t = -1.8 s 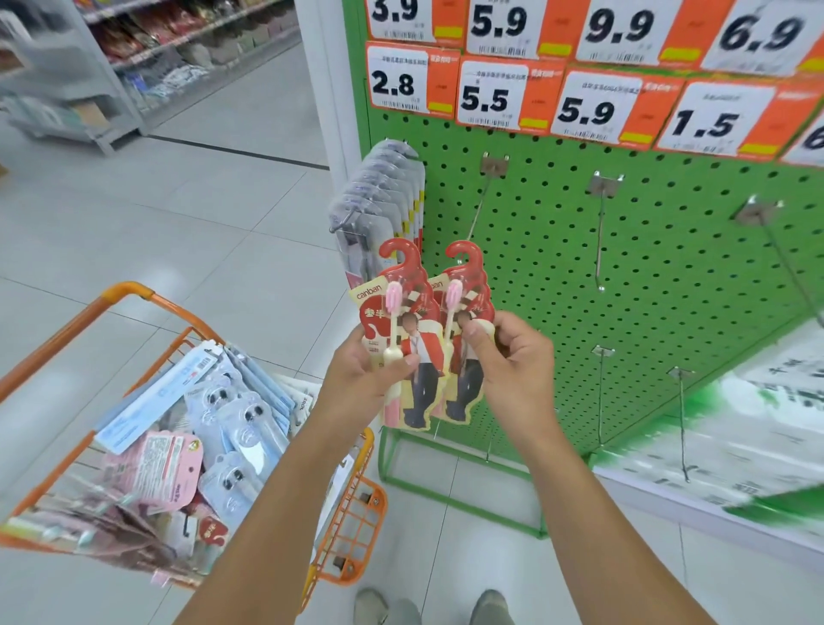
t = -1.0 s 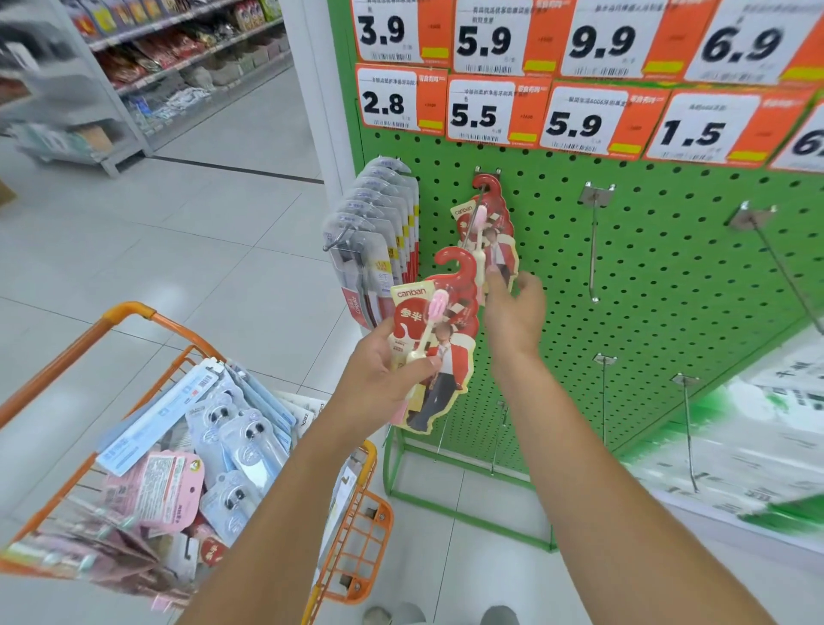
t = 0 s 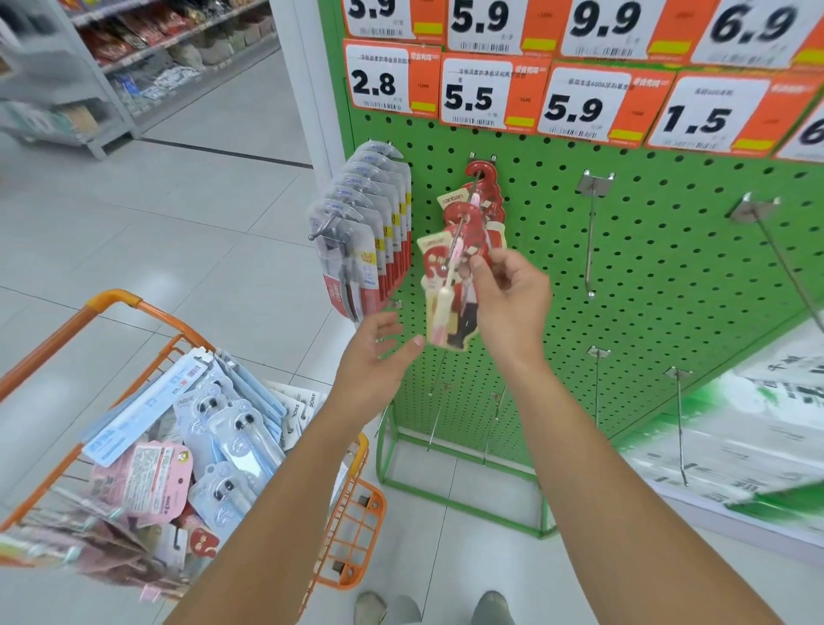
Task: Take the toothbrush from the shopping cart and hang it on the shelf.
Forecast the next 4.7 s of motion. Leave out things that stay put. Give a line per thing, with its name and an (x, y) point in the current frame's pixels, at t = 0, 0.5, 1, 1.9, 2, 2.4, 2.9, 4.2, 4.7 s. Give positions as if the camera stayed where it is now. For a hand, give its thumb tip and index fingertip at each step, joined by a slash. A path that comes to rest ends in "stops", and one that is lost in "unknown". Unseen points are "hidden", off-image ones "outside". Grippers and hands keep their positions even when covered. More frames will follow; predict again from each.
red Canban toothbrush pack: (455, 276) (468, 251) stops
red Canban toothbrush pack: (203, 540) (203, 540) (203, 540) (165, 580) (163, 584) (169, 588) (164, 589) (177, 579) (171, 577)
red Canban toothbrush pack: hidden hidden hidden (124, 573) (124, 573) (124, 573) (137, 576) (161, 562) (152, 544)
blue twin toothbrush pack: (223, 500) (223, 500) (223, 500) (247, 517) (253, 503) (295, 477) (325, 530) stops
left hand: (421, 335)/(402, 312) (325, 434)/(319, 432) outside/(160, 619) (144, 577)/(136, 572) (139, 581)/(134, 576) (141, 585)/(138, 582) (137, 586)/(133, 582) (164, 581)/(155, 574) (158, 581)/(151, 566)
right hand: (477, 261)/(470, 259) (477, 315)/(490, 315) outside/(218, 607) (193, 538)/(203, 508) (194, 576)/(191, 543) (237, 546)/(234, 509) (195, 531)/(198, 526) (185, 541)/(182, 507) (185, 510)/(198, 493)

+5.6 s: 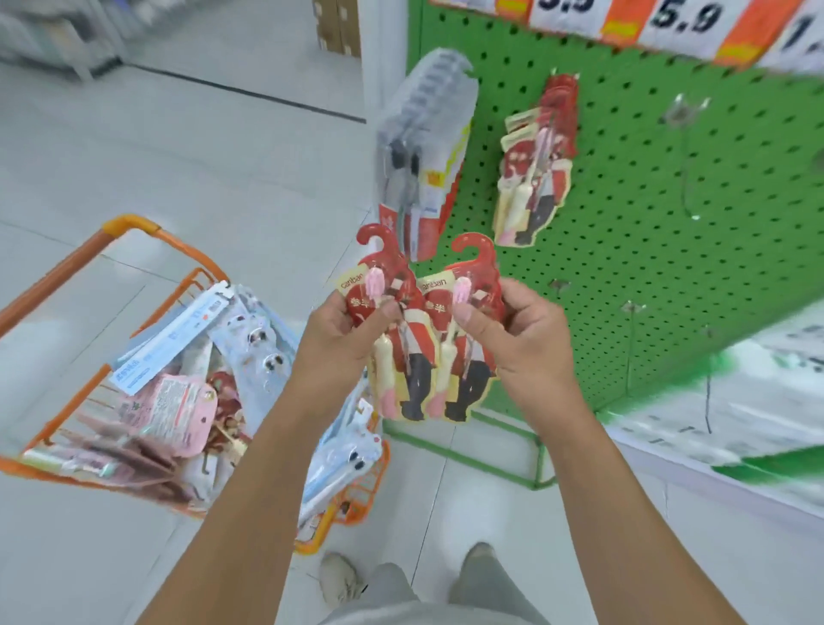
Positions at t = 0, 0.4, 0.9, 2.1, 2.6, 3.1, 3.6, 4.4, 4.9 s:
red Canban toothbrush pack: (394, 325) (443, 296) (466, 262) (499, 275) (523, 207) (508, 209) stops
red Canban toothbrush pack: (461, 330) (567, 272) (552, 190) (555, 166) hidden hidden hidden hidden hidden
blue twin toothbrush pack: (335, 473) (335, 473) (335, 473) (335, 473) (335, 473) (337, 463) (325, 427) (275, 458) (402, 384)
blue twin toothbrush pack: (340, 386) (340, 386) (340, 386) (340, 386) (340, 386) (340, 386) (340, 386) (319, 401) (472, 379)
left hand: (398, 305)/(394, 291) (474, 272)/(463, 251) (494, 240)/(491, 222) (488, 244)/(493, 248) (451, 284)/(452, 283) (295, 507)/(262, 482) (313, 459)/(277, 442) (256, 446)/(235, 437) (419, 374)/(413, 361)
right hand: (453, 310)/(456, 286) (522, 251)/(529, 228) (537, 154)/(530, 180) (550, 255)/(549, 248) (567, 182)/(572, 185) (336, 464)/(364, 438) (320, 393)/(328, 400) (296, 393)/(337, 392) (446, 388)/(472, 355)

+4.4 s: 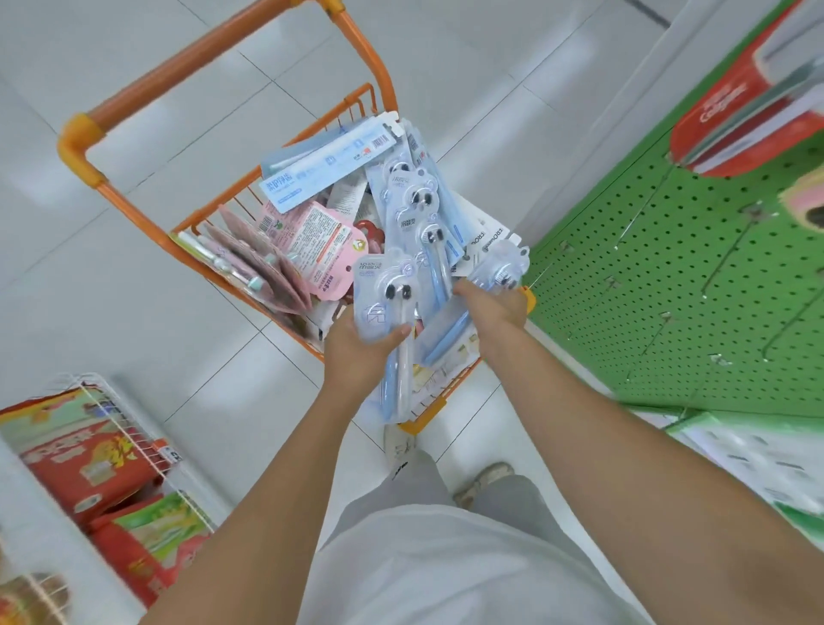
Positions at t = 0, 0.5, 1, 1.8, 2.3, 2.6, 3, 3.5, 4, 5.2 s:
blue twin toothbrush pack: (388, 330) (804, 373) outside outside outside outside outside outside outside hidden
blue twin toothbrush pack: (474, 299) (815, 387) outside outside outside outside outside outside hidden hidden
blue twin toothbrush pack: (409, 216) (409, 216) (409, 216) (409, 216) (409, 216) (409, 216) (409, 216) (409, 216) (409, 216) (404, 240)
left hand: (409, 323)/(385, 303) (695, 340)/(685, 317) outside outside outside outside outside outside outside (398, 306)/(391, 279)
right hand: (454, 281)/(489, 296) (732, 373)/(781, 344) outside outside outside outside outside outside outside (419, 321)/(447, 305)

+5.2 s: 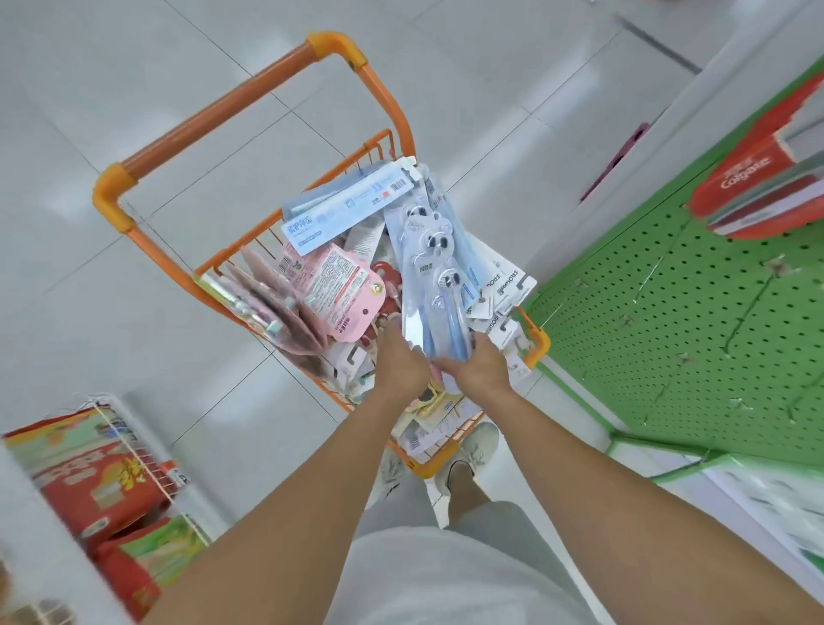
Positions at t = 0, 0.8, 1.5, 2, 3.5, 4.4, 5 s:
blue twin toothbrush pack: (447, 317) (571, 316) outside outside outside hidden hidden
blue twin toothbrush pack: (418, 283) (461, 294) outside outside outside outside outside
left hand: (412, 351)/(405, 323) (451, 367)/(452, 313) outside outside outside outside (582, 436)/(566, 430)
right hand: (432, 365)/(460, 347) (517, 370)/(541, 324) outside outside outside outside (690, 447)/(689, 446)

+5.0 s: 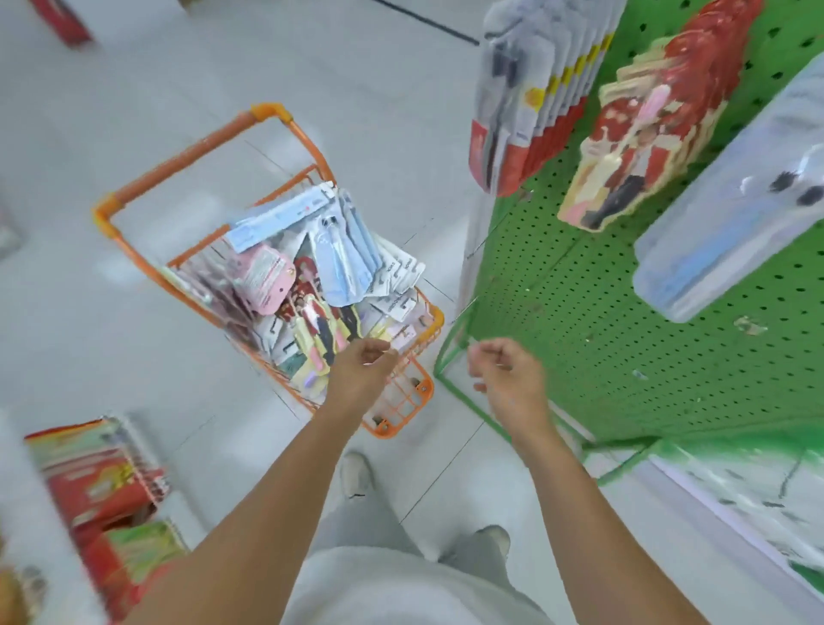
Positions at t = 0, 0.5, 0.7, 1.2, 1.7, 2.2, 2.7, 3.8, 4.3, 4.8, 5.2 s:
red Canban toothbrush pack: (335, 313) (335, 313) (335, 313) (335, 313) (335, 313) (335, 313) (335, 313) (345, 298) (486, 221) (581, 222) (606, 163)
blue twin toothbrush pack: (339, 258) (339, 258) (328, 256) (333, 254) (338, 263) (328, 278) (274, 284) (273, 309) (405, 220) (460, 215) (496, 217)
left hand: (398, 350)/(391, 349) (288, 287)/(287, 286) (310, 287)/(308, 290) (317, 294)/(323, 278) (313, 293)/(319, 276) (323, 269)/(313, 274) (272, 271)/(267, 268) (271, 301)/(268, 291) (408, 210)/(412, 201) (490, 221)/(481, 199) (511, 220)/(510, 204)
right hand: (471, 347)/(475, 349) (329, 268)/(346, 263) (330, 264)/(349, 251) (332, 278)/(340, 272) (340, 291)/(356, 292) (339, 302)/(336, 297) (343, 282)/(352, 290) (350, 305)/(349, 316) (499, 242)/(502, 225) (596, 241)/(601, 226) (614, 187)/(597, 195)

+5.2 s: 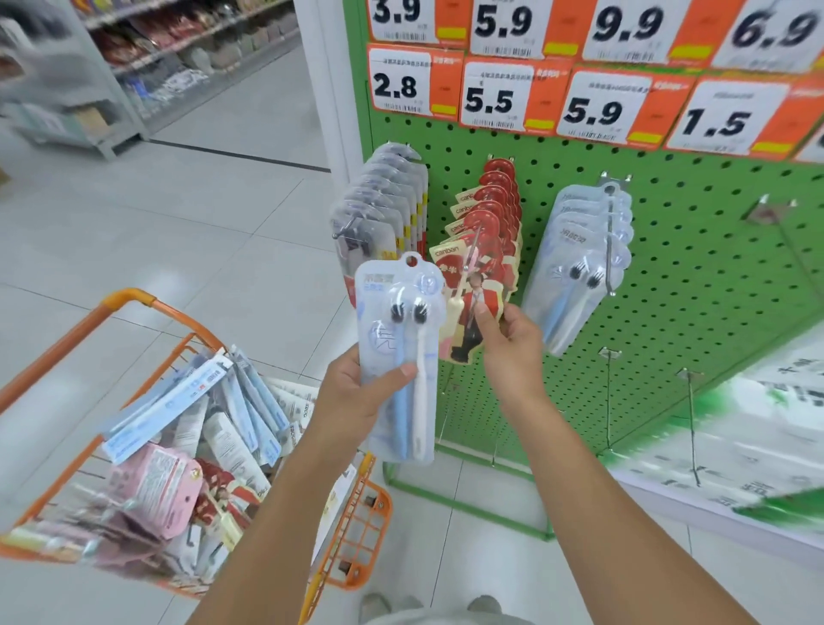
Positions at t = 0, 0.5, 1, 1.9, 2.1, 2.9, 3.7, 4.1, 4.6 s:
red Canban toothbrush pack: (225, 505) (225, 505) (225, 505) (225, 505) (225, 505) (221, 524) (325, 395) (442, 359) (466, 321)
blue twin toothbrush pack: (400, 358) (461, 368) (550, 376) (573, 305) stops
left hand: (417, 369)/(410, 350) (462, 382)/(469, 363) (533, 380)/(542, 358) (554, 314)/(536, 325) (514, 356)/(502, 364) (224, 566)/(212, 579) (306, 423)/(314, 415) (416, 364)/(421, 364) (441, 324)/(442, 332)
right hand: (482, 304)/(472, 311) (542, 341)/(512, 351) (602, 372)/(595, 352) (616, 310)/(605, 309) (586, 367)/(590, 365) (253, 536)/(257, 535) (355, 398)/(343, 400) (479, 372)/(473, 369) (495, 331)/(485, 339)

